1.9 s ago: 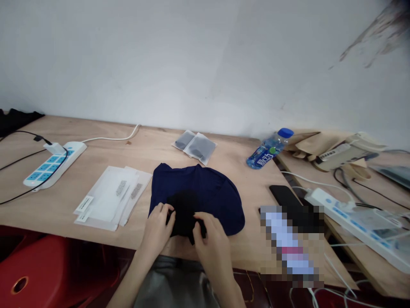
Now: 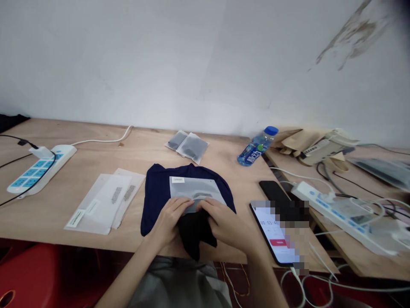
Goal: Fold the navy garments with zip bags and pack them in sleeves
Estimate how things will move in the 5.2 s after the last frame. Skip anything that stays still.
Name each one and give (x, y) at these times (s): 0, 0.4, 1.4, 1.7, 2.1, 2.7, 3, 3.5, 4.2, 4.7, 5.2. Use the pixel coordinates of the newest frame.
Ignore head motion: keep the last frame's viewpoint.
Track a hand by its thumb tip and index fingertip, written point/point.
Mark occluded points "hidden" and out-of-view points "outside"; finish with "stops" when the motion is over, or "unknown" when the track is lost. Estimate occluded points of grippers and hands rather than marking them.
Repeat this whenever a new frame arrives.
black garment: (194, 231) (191, 220) (195, 219) (196, 219) (195, 218) (194, 216) (192, 214) (189, 203) (190, 191) (187, 190) (186, 188)
frosted zip bag: (195, 192) (189, 188) (185, 186) (183, 186) (190, 188) (185, 187) stops
left hand: (180, 214)/(195, 202) (174, 210)/(190, 200) (179, 208)/(191, 200) (189, 202)/(196, 188) (192, 198)/(200, 187) (192, 199)/(198, 189) (192, 199)/(200, 189) (188, 202)/(193, 186) (188, 197)/(194, 187) (164, 201)/(167, 195) (164, 200)/(165, 208)
right hand: (213, 216)/(197, 215) (202, 207)/(195, 200) (206, 215)/(208, 206) (210, 214)/(206, 207) (202, 209)/(197, 206) (206, 229)/(195, 210) (204, 215)/(191, 200) (201, 218)/(189, 201) (184, 207)/(178, 191) (191, 221)/(181, 209) (180, 209)/(172, 200)

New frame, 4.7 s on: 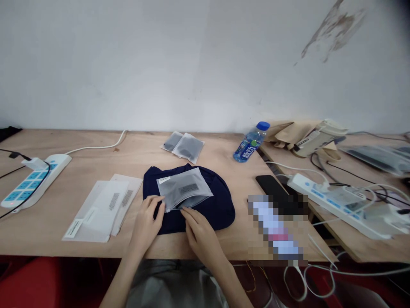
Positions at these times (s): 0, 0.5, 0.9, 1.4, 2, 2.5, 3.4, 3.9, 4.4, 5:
black garment: (184, 191) (183, 189) (186, 190) (184, 194) (182, 190) (165, 143) (155, 141) stops
navy garment: (188, 198) (188, 198) (188, 198) (188, 198) (188, 198) (188, 198) (184, 202) (179, 211) (181, 193) (181, 198)
frosted zip bag: (184, 188) (183, 188) (186, 189) (184, 193) (182, 189) (165, 143) (155, 141) stops
left hand: (161, 204)/(164, 198) (162, 203)/(163, 211) (171, 206)/(171, 215) (162, 209)/(160, 218) (161, 210)/(165, 220) (164, 214)/(168, 222) (143, 223)/(148, 214) (131, 222)/(134, 221) (147, 187)/(146, 180) (140, 207)/(143, 201)
right hand: (190, 221)/(179, 210) (179, 211)/(170, 202) (174, 211)/(173, 222) (206, 191)/(206, 199) (195, 178)/(193, 184) (179, 135)/(181, 133) (228, 225)/(224, 221) (237, 219)/(232, 214) (225, 183)/(224, 181) (229, 199)/(231, 201)

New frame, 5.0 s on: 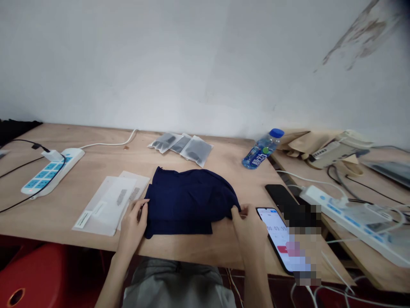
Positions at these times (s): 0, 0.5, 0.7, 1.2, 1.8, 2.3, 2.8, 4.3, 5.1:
navy garment: (191, 199) (167, 203) (169, 202) (179, 201) (175, 206) (172, 207) (171, 207) (191, 219) (192, 217)
frosted zip bag: (105, 204) (105, 204) (105, 204) (105, 204) (105, 204) (105, 201) (110, 198) (191, 190) (193, 189)
left hand: (146, 205)/(150, 200) (140, 204)/(145, 200) (143, 204)/(145, 199) (153, 207)/(155, 203) (162, 201)/(168, 199) (123, 206)/(114, 201) (109, 212)/(113, 206) (175, 218)/(195, 198) (173, 214)/(187, 198)
right hand: (237, 206)/(239, 208) (182, 209)/(179, 201) (190, 200)/(194, 202) (201, 200)/(203, 195) (176, 219)/(170, 215) (175, 205)/(182, 199) (181, 205)/(180, 196) (202, 207)/(196, 204) (203, 208)/(197, 199)

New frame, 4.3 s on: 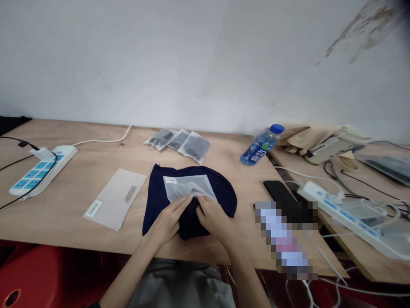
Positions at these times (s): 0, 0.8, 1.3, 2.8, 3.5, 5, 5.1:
navy garment: (190, 219) (190, 217) (189, 214) (190, 200) (190, 193) stops
left hand: (173, 217)/(194, 197) (171, 212)/(185, 196) (178, 209)/(188, 199) (190, 200)/(201, 189) (185, 203)/(199, 191) (172, 203)/(169, 214) (173, 204)/(170, 215)
right hand: (201, 206)/(194, 202) (201, 206)/(196, 198) (197, 218)/(194, 208) (198, 206)/(188, 194) (188, 205)/(182, 196) (172, 209)/(169, 215) (174, 209)/(172, 215)

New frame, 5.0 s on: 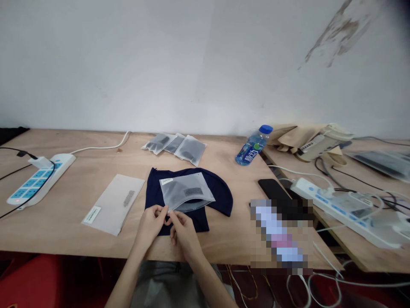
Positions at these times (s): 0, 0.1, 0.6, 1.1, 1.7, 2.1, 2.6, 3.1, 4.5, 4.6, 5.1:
navy garment: (186, 192) (187, 192) (186, 193) (184, 196) (174, 178) (169, 154) (170, 167) stops
navy garment: (188, 204) (188, 204) (188, 204) (188, 204) (188, 204) (188, 204) (181, 201) (184, 201) (189, 213) stops
frosted zip bag: (186, 191) (187, 191) (186, 192) (184, 196) (174, 178) (169, 154) (170, 167) stops
left hand: (169, 205)/(167, 216) (170, 206)/(168, 217) (168, 207)/(167, 217) (167, 213)/(164, 223) (170, 221)/(168, 231) (167, 219)/(166, 229) (155, 183)/(159, 178) (154, 174)/(156, 175) (145, 237)/(142, 234) (146, 231)/(145, 229) (148, 210)/(151, 204)
right hand: (169, 210)/(167, 217) (171, 210)/(170, 217) (187, 201)/(191, 210) (212, 190)/(212, 195) (186, 180)/(183, 179) (188, 136)/(188, 136) (207, 171)/(205, 171) (217, 167)/(215, 168) (243, 229)/(235, 224) (245, 224)/(237, 217) (233, 198)/(233, 201)

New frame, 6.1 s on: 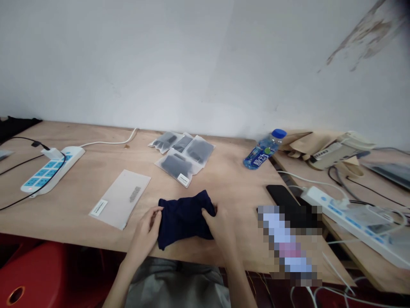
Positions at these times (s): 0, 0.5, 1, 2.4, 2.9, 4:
navy garment: (186, 218) (179, 219) (177, 222) (195, 251) (192, 239) (200, 234)
frosted zip bag: (121, 198) (121, 198) (121, 196) (197, 209) (191, 205) (189, 204)
left hand: (159, 212)/(164, 207) (160, 212)/(151, 200) (146, 207)/(142, 201) (176, 228)/(194, 213) (174, 231)/(196, 216) (191, 221)/(201, 207)
right hand: (205, 206)/(207, 209) (172, 234)/(164, 233) (185, 217)/(189, 210) (205, 238)/(187, 227) (204, 221)/(195, 218) (201, 245)/(195, 227)

